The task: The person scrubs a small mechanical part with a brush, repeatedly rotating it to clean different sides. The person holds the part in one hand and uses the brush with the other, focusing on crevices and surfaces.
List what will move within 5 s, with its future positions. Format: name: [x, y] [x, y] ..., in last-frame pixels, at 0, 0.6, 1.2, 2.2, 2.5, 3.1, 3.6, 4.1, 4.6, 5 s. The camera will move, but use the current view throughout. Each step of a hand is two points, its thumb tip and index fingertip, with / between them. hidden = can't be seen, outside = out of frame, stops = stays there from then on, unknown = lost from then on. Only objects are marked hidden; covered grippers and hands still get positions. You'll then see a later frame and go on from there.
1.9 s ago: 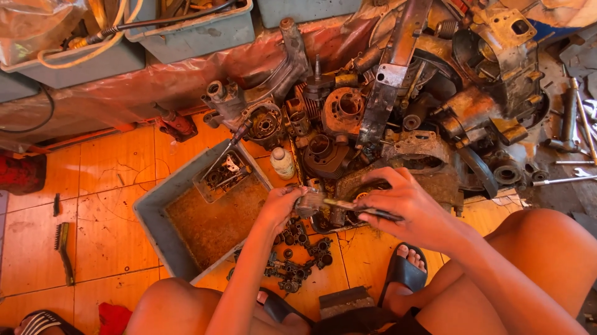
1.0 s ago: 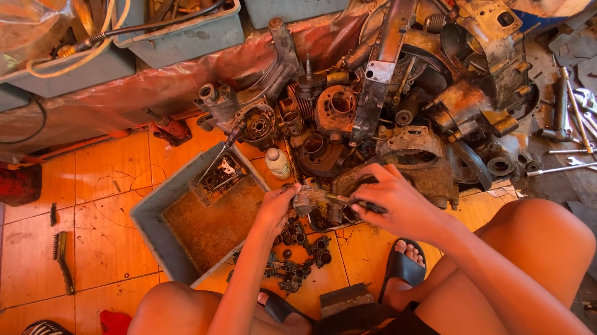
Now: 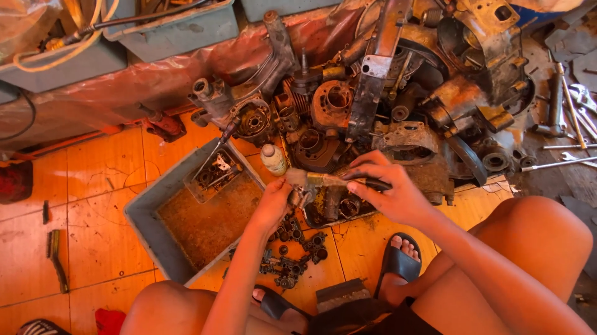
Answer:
small silver metal carburetor part: [299, 193] [302, 195] [300, 190] [300, 193] [297, 189] [290, 183] [295, 175] [292, 173] stops
paintbrush with dark handle: [338, 181] [340, 183] [358, 176] [341, 183] [344, 176] [346, 182] [340, 188] [333, 193] [333, 192] [328, 193]
left hand: [290, 181]/[301, 188] [292, 180]/[304, 182] [286, 172]/[300, 177] [285, 172]/[301, 176] [279, 172]/[292, 175] [271, 181]/[284, 176] [285, 172]/[290, 175] [279, 170]/[283, 175] [274, 170]/[280, 175] [273, 170]/[276, 174]
right hand: [349, 185]/[343, 182] [353, 185]/[351, 187] [369, 179]/[366, 179] [357, 183]/[349, 180] [355, 178]/[350, 180] [355, 184]/[355, 186] [349, 197]/[346, 193] [342, 201]/[339, 197] [340, 205]/[338, 202] [336, 205]/[334, 203]

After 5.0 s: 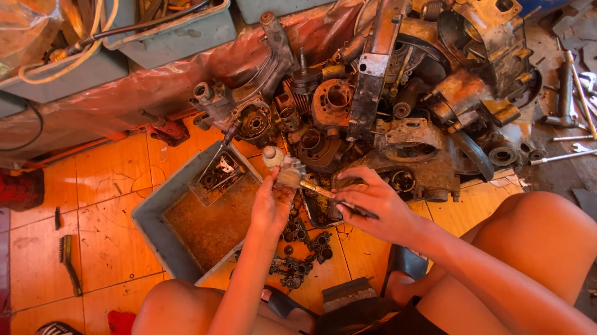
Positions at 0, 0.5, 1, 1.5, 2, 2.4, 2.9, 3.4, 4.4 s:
small silver metal carburetor part: [290, 173] [282, 180] [277, 179] [288, 182] [287, 187] [286, 188] [307, 194] [299, 189] [276, 181]
paintbrush with dark handle: [328, 194] [348, 186] [332, 201] [354, 196] [351, 194] [343, 199] [345, 201] [346, 183] [342, 182]
left hand: [275, 170]/[278, 174] [267, 175]/[278, 174] [267, 172]/[273, 171] [270, 177]/[283, 172] [271, 178]/[288, 172] [269, 181]/[286, 175] [297, 175]/[304, 190] [284, 175]/[295, 182] [263, 180]/[274, 172]
right hand: [337, 205]/[335, 203] [357, 188]/[357, 188] [339, 213]/[337, 211] [357, 205]/[356, 204] [362, 208]/[359, 203] [352, 215]/[348, 212] [346, 211]/[350, 214] [356, 196]/[350, 187] [359, 192]/[355, 187]

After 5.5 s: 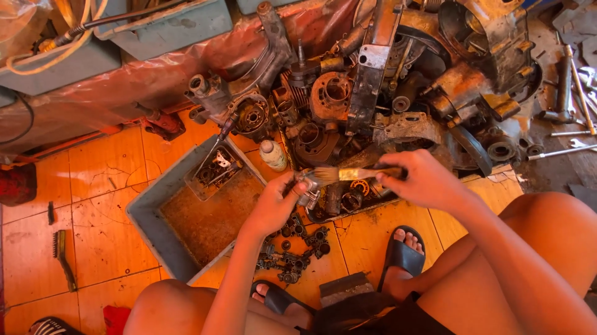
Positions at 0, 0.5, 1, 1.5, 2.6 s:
small silver metal carburetor part: [308, 192] [310, 186] [317, 200] [322, 195] [308, 182]
left hand: [306, 179]/[310, 187] [304, 192]/[305, 194] [316, 198]/[319, 196] [317, 198]/[318, 196] [308, 182]/[309, 186]
right hand: [382, 184]/[372, 177] [379, 170]/[387, 166] [366, 178]/[373, 171] [375, 170]/[382, 164] [361, 171]/[367, 163]

